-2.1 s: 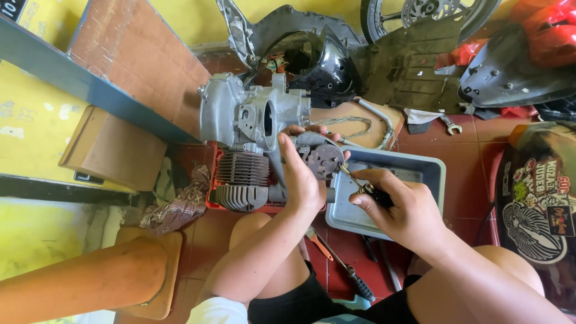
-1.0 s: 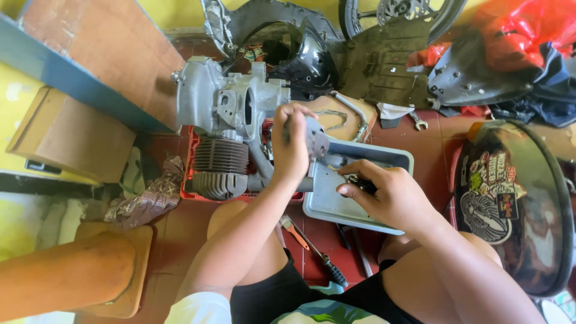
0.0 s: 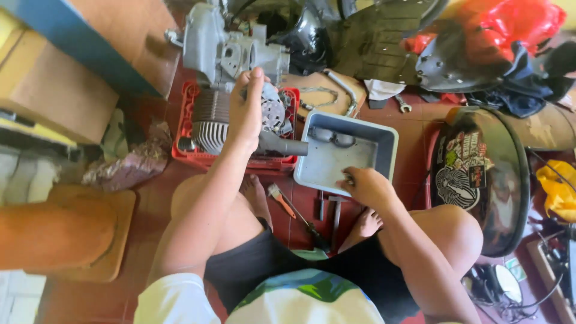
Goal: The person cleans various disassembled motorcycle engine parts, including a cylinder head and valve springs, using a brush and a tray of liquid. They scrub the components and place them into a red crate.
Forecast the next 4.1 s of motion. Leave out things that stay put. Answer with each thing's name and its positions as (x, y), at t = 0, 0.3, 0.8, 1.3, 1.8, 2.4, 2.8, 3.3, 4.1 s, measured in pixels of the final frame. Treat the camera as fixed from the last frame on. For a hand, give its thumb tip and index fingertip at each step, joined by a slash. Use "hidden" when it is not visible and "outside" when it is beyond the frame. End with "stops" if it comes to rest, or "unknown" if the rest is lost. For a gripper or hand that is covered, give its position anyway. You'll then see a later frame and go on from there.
grey metal housing with round perforated plate: (272, 110) (268, 145) (298, 150) (298, 127) (280, 122) (325, 150) (363, 152) (365, 142) (358, 148)
black folding multi-tool: (349, 180) (329, 187) (348, 183) (314, 218) stops
left hand: (257, 71)/(268, 84) (276, 121)/(276, 126) (317, 160)/(310, 156) (289, 103)/(298, 97) (269, 102)/(275, 96) (323, 155)/(332, 126) (311, 128)/(306, 104) (326, 148)/(325, 123) (328, 167)/(330, 140)
right hand: (342, 184)/(345, 174) (327, 196)/(327, 185) (342, 194)/(343, 179) (315, 225)/(322, 222) (298, 199)/(299, 192) (336, 176)/(315, 156) (366, 164)/(369, 148) (370, 148)/(368, 144) (359, 152)/(366, 153)

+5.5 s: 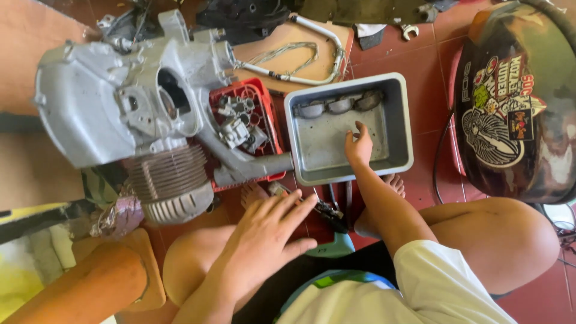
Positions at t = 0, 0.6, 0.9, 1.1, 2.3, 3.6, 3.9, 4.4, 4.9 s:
black folding multi-tool: (328, 212) hidden hidden hidden (329, 186) (333, 190) (341, 195) (337, 190) (325, 207)
silver carburetor float bowl: (234, 132) (234, 132) (234, 132) (234, 132) (234, 132) hidden (240, 130) (184, 179) (202, 210)
left hand: (315, 239)/(311, 195) (283, 248)/(276, 207) (274, 254)/(271, 210) (266, 251)/(264, 210) (280, 237)/(274, 203) (239, 128)/(236, 109) (253, 150)/(238, 106) (169, 211)/(157, 132) (159, 205)/(198, 143)
right hand: (350, 134)/(357, 123) (322, 204)/(314, 188) (328, 193)/(323, 177) (315, 201)/(315, 195) (319, 209)/(324, 204) (319, 212)/(329, 202) (342, 191)/(347, 190) (342, 183)/(345, 176) (293, 204)/(287, 198)

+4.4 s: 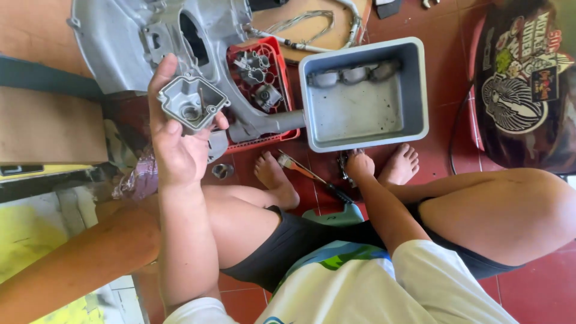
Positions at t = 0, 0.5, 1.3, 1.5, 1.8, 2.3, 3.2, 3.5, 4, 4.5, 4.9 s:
black folding multi-tool: (345, 166) (336, 179) stops
silver carburetor float bowl: (193, 102) (204, 131) (178, 105) (226, 79) (283, 67) (295, 76) (282, 83) (280, 104) (286, 114) (283, 118) (272, 96)
orange-handled paintbrush: (298, 168) (284, 167) (260, 159) (326, 148) (346, 124) (368, 106) (330, 130) (345, 125) (392, 90) (405, 84) (414, 121)
left hand: (178, 123)/(169, 59) (170, 120)/(205, 72) (164, 84)/(184, 50) (213, 61)/(232, 37) (271, 56)/(304, 40) (305, 83)/(318, 46) (306, 100)/(285, 30) (311, 104)/(286, 36) (307, 103)/(301, 51) (322, 120)/(275, 59) (245, 78)/(253, 17)
right hand: (350, 159)/(353, 152) (301, 180)/(295, 175) (292, 187)/(262, 127) (325, 157)/(338, 132) (328, 117)/(319, 115) (349, 108)/(329, 101) (327, 109)/(317, 96) (347, 107)/(335, 93) (411, 69)/(390, 69) (421, 71)/(401, 45) (429, 95)/(396, 94)

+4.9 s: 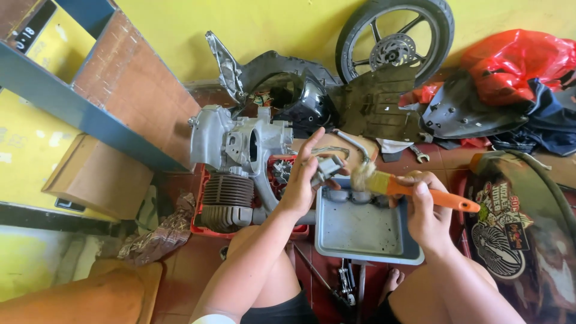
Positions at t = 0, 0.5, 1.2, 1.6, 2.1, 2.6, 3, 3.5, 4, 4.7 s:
silver carburetor float bowl: (328, 168) (325, 163) (308, 144) (328, 175) (289, 139) (332, 179) (297, 138) (320, 147) (311, 135) (304, 127)
orange-handled paintbrush: (414, 191) (400, 195) (425, 179) (382, 193) (425, 166) (375, 183) (447, 161) (379, 194) (379, 164) (353, 166)
left hand: (312, 157)/(320, 129) (302, 150)/(322, 146) (285, 126)/(316, 135) (332, 173)/(334, 160) (265, 128)/(297, 125) (348, 192)/(345, 157) (273, 132)/(301, 125) (282, 145)/(346, 148) (280, 137)/(325, 130) (272, 130)/(308, 114)
right hand: (424, 184)/(403, 183) (393, 208)/(387, 186) (428, 177)/(409, 166) (367, 184)/(360, 200) (425, 163)/(425, 138) (369, 172)/(351, 173) (451, 155)/(439, 137) (370, 189)/(365, 170) (374, 164)/(365, 158) (345, 160)/(337, 146)

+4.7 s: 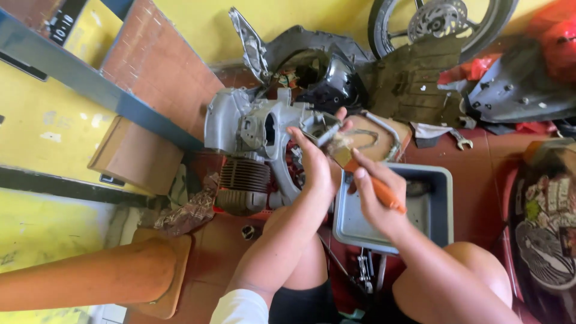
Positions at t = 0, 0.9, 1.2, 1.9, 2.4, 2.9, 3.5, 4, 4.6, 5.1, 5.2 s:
silver carburetor float bowl: (320, 128) (327, 146) (329, 147) (328, 140) (331, 164) (324, 181) (326, 171) (303, 162) (323, 177) (320, 181) (316, 184)
orange-handled paintbrush: (367, 177) (368, 207) (389, 197) (351, 208) (386, 214) (382, 214) (356, 220) (473, 177) (360, 215) (358, 234) (365, 228)
left hand: (284, 130)/(326, 113) (292, 136)/(341, 130) (301, 139)/(337, 134) (296, 126)/(340, 133) (323, 156)/(342, 143) (328, 201)/(342, 167) (330, 178)/(349, 162) (274, 139)/(311, 141) (320, 162)/(336, 161) (332, 189)/(338, 168) (329, 193)/(333, 170)
right hand: (359, 170)/(351, 154) (366, 207)/(360, 181) (385, 194)/(377, 167) (341, 210)/(336, 190) (374, 220)/(376, 193) (367, 211)/(365, 196) (341, 212)/(333, 203) (489, 171)/(479, 159) (354, 222)/(343, 202) (345, 218)/(338, 199) (350, 219)/(339, 197)

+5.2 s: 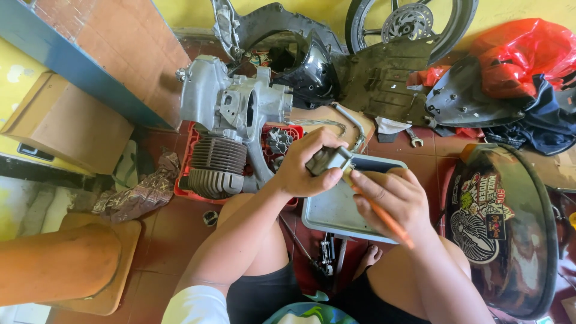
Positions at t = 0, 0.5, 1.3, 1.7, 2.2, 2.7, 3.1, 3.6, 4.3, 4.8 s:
silver carburetor float bowl: (328, 161) (342, 163) (351, 171) (350, 167) (338, 178) (330, 171) (333, 160) (356, 180) (344, 145) (341, 144)
orange-handled paintbrush: (374, 205) (356, 221) (400, 213) (387, 214) (374, 226) (374, 213) (370, 190) (386, 188) (418, 154) (394, 175)
left hand: (343, 171)/(346, 149) (352, 152)/(348, 163) (363, 195)/(364, 151) (352, 182)/(365, 167) (307, 172)/(342, 175) (298, 155)/(337, 123) (318, 169)/(335, 130) (358, 167)/(370, 155) (347, 137)/(343, 145) (337, 134)/(332, 151)
right hand: (360, 197)/(350, 176) (344, 206)/(332, 201) (374, 202)/(364, 203) (362, 199)/(354, 200) (350, 224)/(345, 221) (353, 211)/(343, 213) (356, 186)/(350, 185) (366, 188)/(374, 198) (418, 150)/(412, 139) (395, 172)/(387, 155)

